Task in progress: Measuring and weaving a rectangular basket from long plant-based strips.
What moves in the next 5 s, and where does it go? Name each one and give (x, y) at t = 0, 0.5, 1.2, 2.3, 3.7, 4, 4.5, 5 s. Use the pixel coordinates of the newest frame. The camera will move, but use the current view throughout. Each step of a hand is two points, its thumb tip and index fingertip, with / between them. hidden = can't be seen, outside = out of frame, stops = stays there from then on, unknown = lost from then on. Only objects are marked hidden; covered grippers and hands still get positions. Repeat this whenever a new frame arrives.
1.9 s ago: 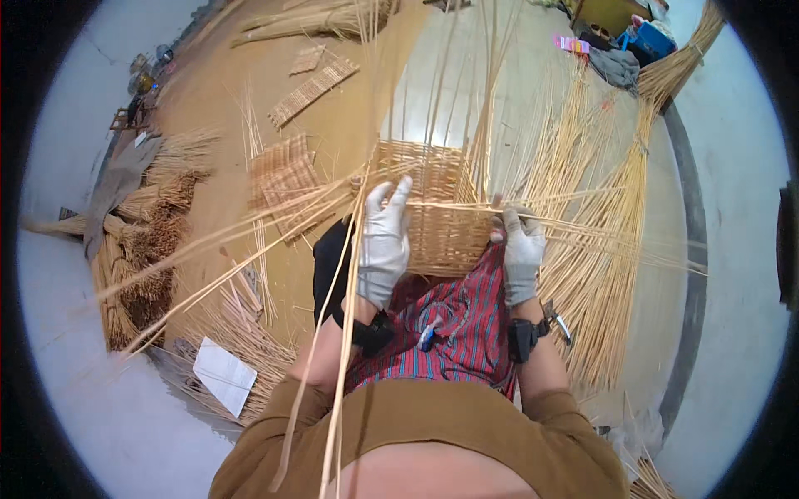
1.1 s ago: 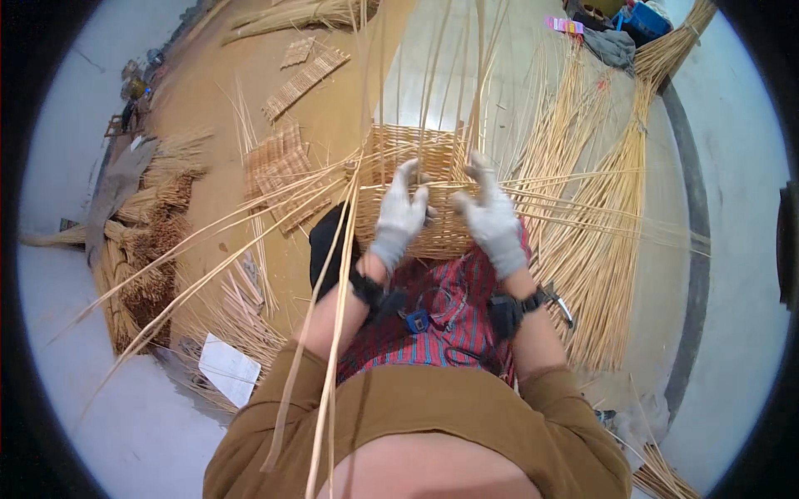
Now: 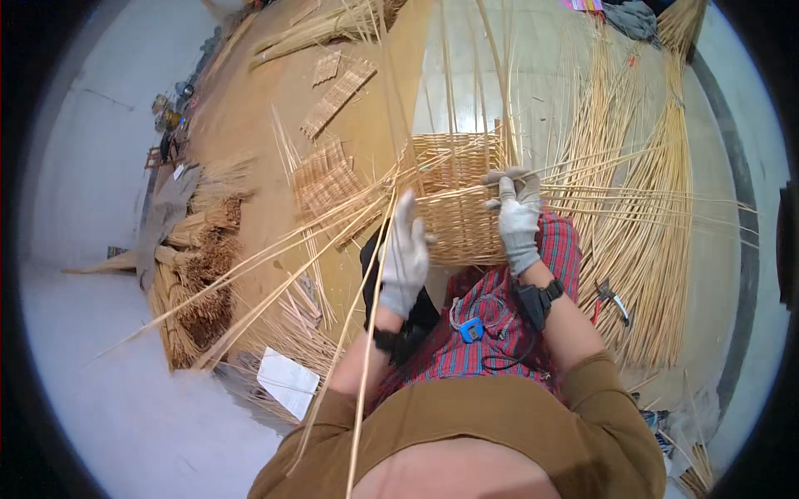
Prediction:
left hand: (421, 220)/(405, 197) (438, 189)/(426, 169) (493, 178)/(489, 174) (546, 142)/(534, 111) (420, 206)/(411, 191) (429, 194)/(411, 169) (432, 183)/(413, 163) (432, 191)/(401, 173)
right hand: (505, 174)/(507, 171) (527, 162)/(534, 136) (553, 145)/(558, 128) (517, 176)/(527, 175) (452, 254)/(435, 247) (507, 180)/(502, 181) (491, 142)/(492, 125) (461, 185)/(468, 182)

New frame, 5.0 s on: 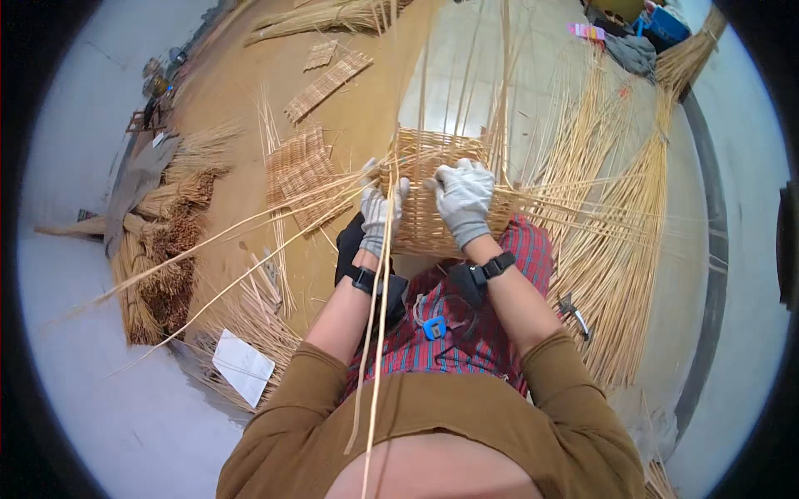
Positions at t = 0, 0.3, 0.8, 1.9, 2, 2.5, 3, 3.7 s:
rectangular wicker basket: (442, 192) (444, 191) (447, 191) (454, 195) (463, 192) (457, 184) (458, 188) (450, 194)
left hand: (407, 183)/(378, 163) (434, 191)/(434, 180) (456, 172)/(445, 181) (396, 208)/(396, 180) (401, 205)/(400, 176) (384, 205)/(379, 176) (397, 211)/(383, 186) (405, 209)/(385, 187)
right hand: (436, 181)/(444, 178) (485, 205)/(482, 191) (512, 150)/(515, 131) (418, 118)/(447, 136) (422, 121)/(457, 141) (404, 113)/(440, 90) (388, 64)/(430, 24) (452, 142)/(447, 138)

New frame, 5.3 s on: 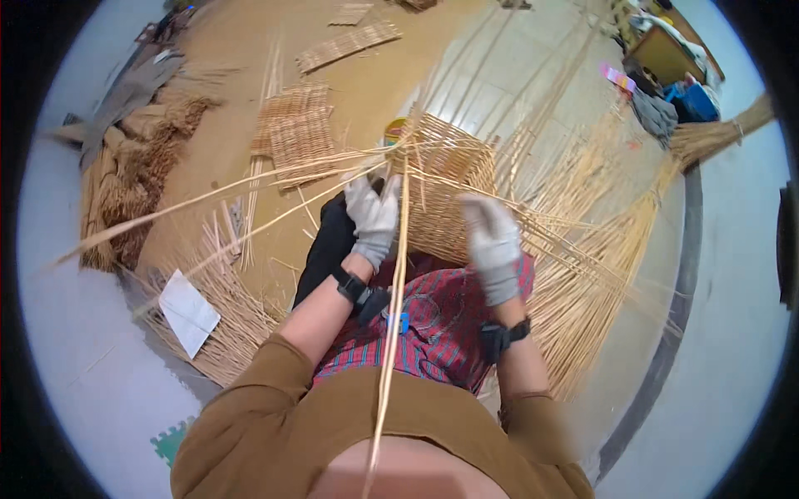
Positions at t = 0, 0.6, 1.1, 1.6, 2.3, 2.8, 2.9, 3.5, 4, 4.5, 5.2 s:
left hand: (419, 185)/(404, 169) (398, 198)/(390, 183) (400, 192)/(393, 180) (383, 178)/(379, 167) (390, 195)/(383, 178) (403, 173)/(388, 152) (406, 169)/(391, 152) (403, 165)/(390, 155) (446, 176)/(441, 168) (462, 177)/(458, 172) (459, 186)/(453, 169)
right hand: (466, 214)/(466, 201) (355, 204)/(360, 177) (364, 166)/(370, 164) (363, 220)/(371, 214) (359, 214)/(360, 198) (459, 192)/(454, 185) (456, 186)/(455, 176) (439, 173)/(439, 175) (469, 188)/(487, 175) (457, 216)/(466, 195) (501, 218)/(519, 195)

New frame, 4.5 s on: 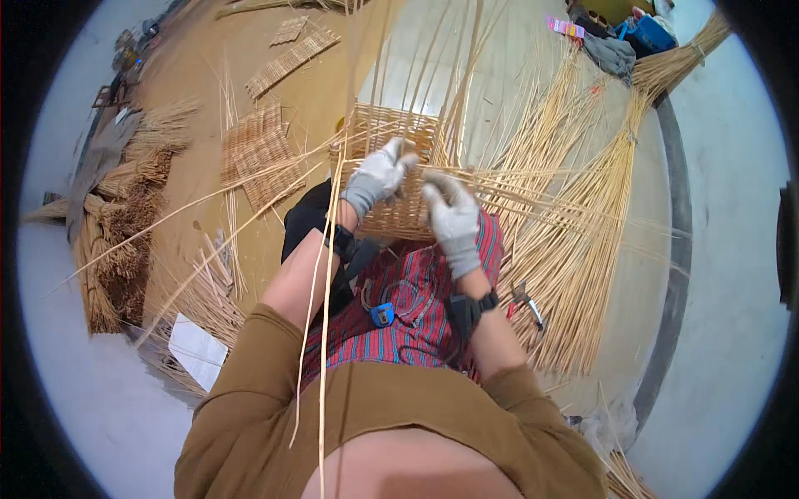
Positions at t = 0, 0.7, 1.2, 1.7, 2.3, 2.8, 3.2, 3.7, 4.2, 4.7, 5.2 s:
left hand: (414, 158)/(411, 155) (415, 168)/(407, 153) (335, 174)/(331, 162) (333, 190)/(329, 178) (368, 181)/(381, 151) (450, 177)/(454, 159) (430, 172)/(430, 158) (444, 166)/(450, 145) (351, 178)/(340, 164) (358, 157)/(344, 148) (355, 161)/(335, 152)
right hand: (418, 198)/(423, 175) (461, 189)/(475, 162) (333, 220)/(331, 200) (368, 214)/(357, 201) (469, 144)/(480, 134) (530, 157)/(534, 145) (449, 166)/(473, 135) (466, 158)/(474, 151) (335, 217)/(327, 196) (380, 119)/(386, 91) (377, 150)/(387, 152)

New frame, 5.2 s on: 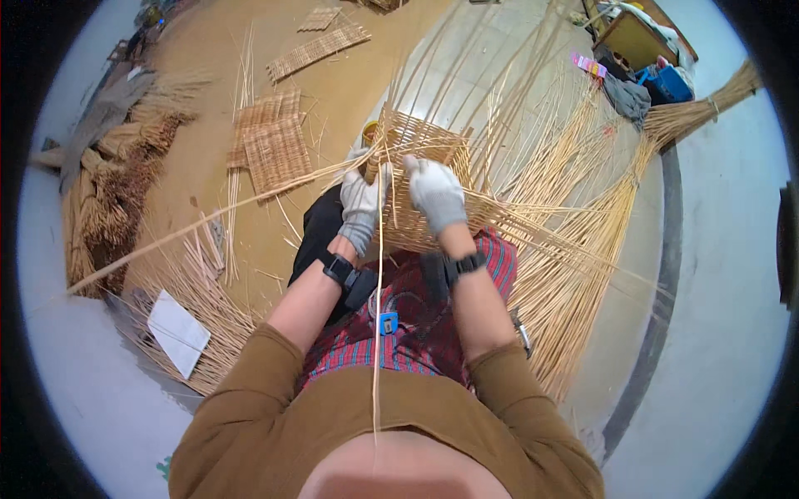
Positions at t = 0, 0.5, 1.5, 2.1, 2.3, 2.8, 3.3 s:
rectangular wicker basket: (421, 183) (419, 186) (428, 184) (436, 190) (429, 188) stops
left hand: (387, 167)/(367, 154) (440, 166)/(432, 164) (427, 199)/(449, 175) (374, 192)/(371, 165) (358, 187)/(365, 164) (361, 188)/(363, 164) (376, 190)/(365, 168)
right hand: (414, 161)/(420, 164) (447, 194)/(465, 176) (548, 239)/(545, 227) (402, 107)/(432, 133) (394, 112)/(442, 142) (395, 107)/(411, 102) (451, 149)/(442, 143)

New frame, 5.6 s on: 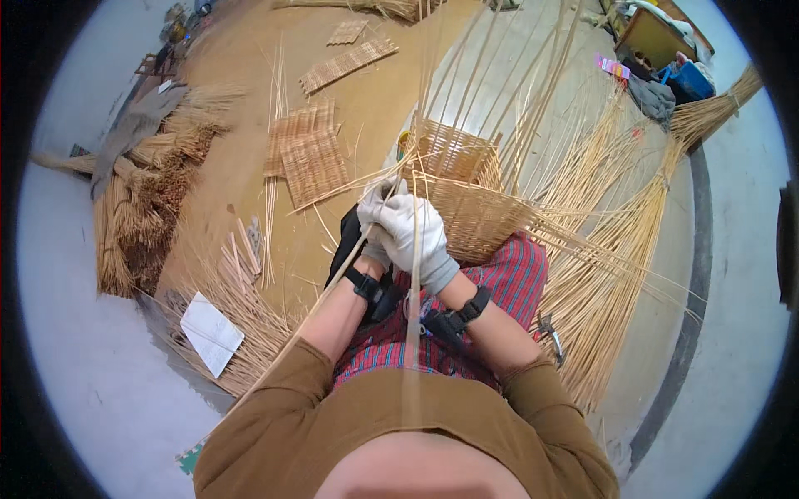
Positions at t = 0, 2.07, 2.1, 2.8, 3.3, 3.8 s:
left hand: (389, 192)/(399, 177) (394, 187)/(381, 177) (401, 191)/(391, 180) (456, 202)/(476, 176) (500, 214)/(517, 199) (378, 172)/(395, 166)
right hand: (384, 224)/(374, 208) (414, 227)/(405, 208) (437, 213)/(431, 197) (545, 210)/(551, 205) (535, 204)/(542, 210) (378, 217)/(378, 190)

